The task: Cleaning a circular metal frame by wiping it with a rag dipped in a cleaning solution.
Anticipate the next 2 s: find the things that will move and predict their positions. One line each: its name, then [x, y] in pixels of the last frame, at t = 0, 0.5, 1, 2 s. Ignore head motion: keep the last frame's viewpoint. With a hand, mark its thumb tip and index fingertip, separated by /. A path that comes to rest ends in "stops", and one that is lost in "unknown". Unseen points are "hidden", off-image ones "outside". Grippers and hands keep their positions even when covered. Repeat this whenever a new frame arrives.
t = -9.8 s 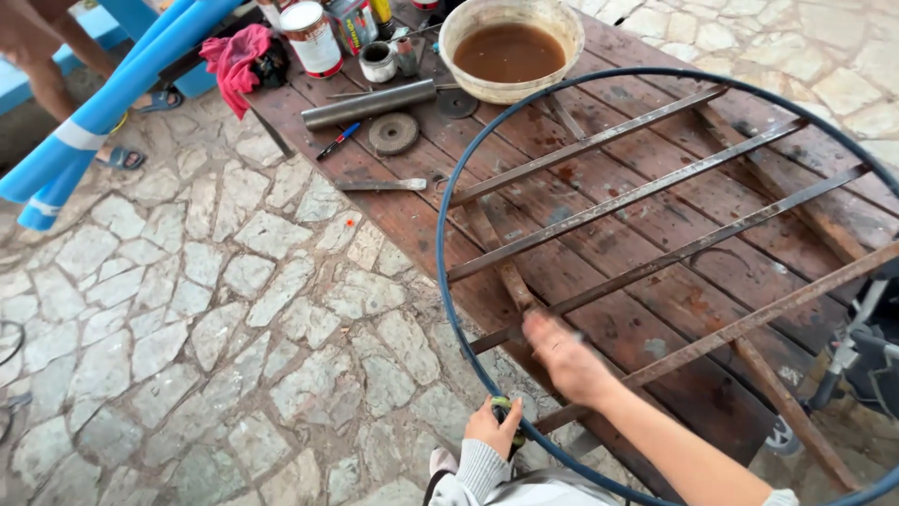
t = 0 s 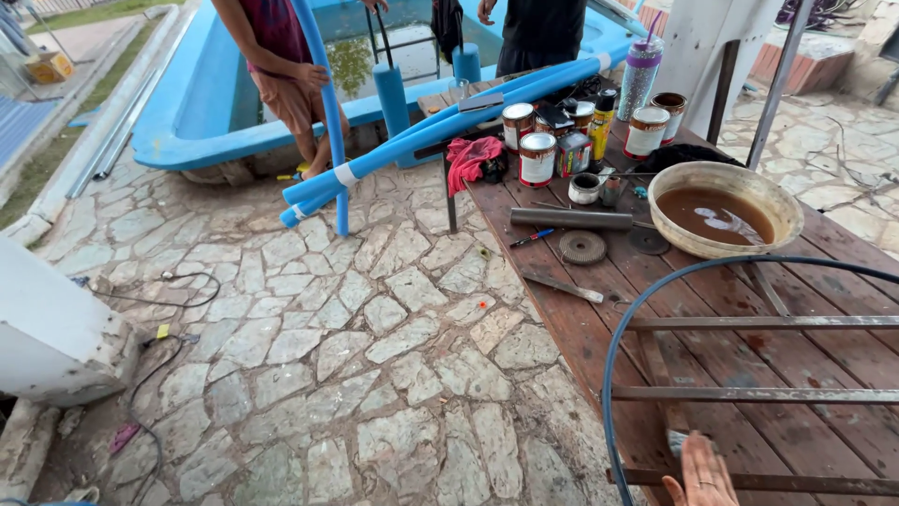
dark gray sandpaper piece: [684, 443] [699, 455] [723, 465] [745, 487]
right hand: [659, 474]/[684, 433] [674, 494]/[693, 446] [719, 493]/[714, 452] outside/[737, 490]

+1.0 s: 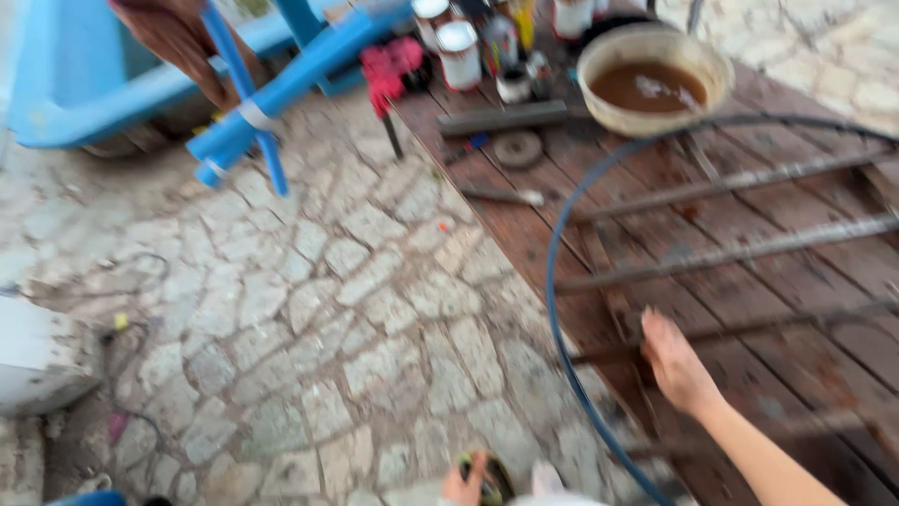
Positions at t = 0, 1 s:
dark gray sandpaper piece: [650, 323] [668, 338]
dirty yellow-green rag: [485, 479] [500, 494]
left hand: [485, 450]/[490, 473] [490, 469]/[495, 468]
right hand: [648, 348]/[642, 315] [680, 373]/[661, 343]

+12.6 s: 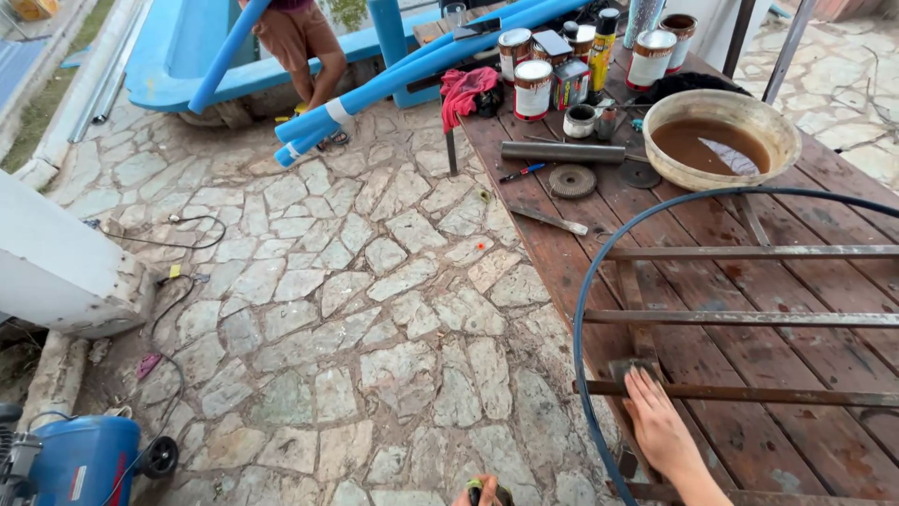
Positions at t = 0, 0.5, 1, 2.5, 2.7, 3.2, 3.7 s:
dark gray sandpaper piece: [634, 372] [614, 373] [664, 377] [756, 389] [880, 393] [753, 381] [746, 387]
dirty yellow-green rag: hidden hidden [482, 496] outside outside outside outside
right hand: [624, 404]/[624, 371] [609, 407]/[610, 372] [657, 406]/[659, 374] [753, 427]/[739, 394] [845, 410]/[829, 387] [761, 410]/[744, 383] [754, 401]/[739, 388]

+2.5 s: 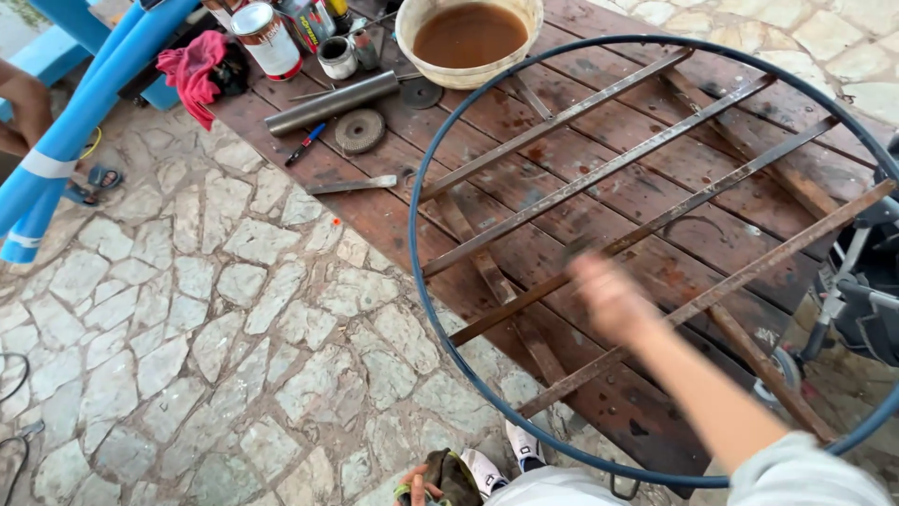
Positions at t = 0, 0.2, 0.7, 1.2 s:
dark gray sandpaper piece: [580, 253] [657, 211] [571, 254] [574, 255]
right hand: [589, 288]/[572, 263] [641, 239]/[626, 223] [584, 276]/[565, 260] [583, 264]/[571, 258]

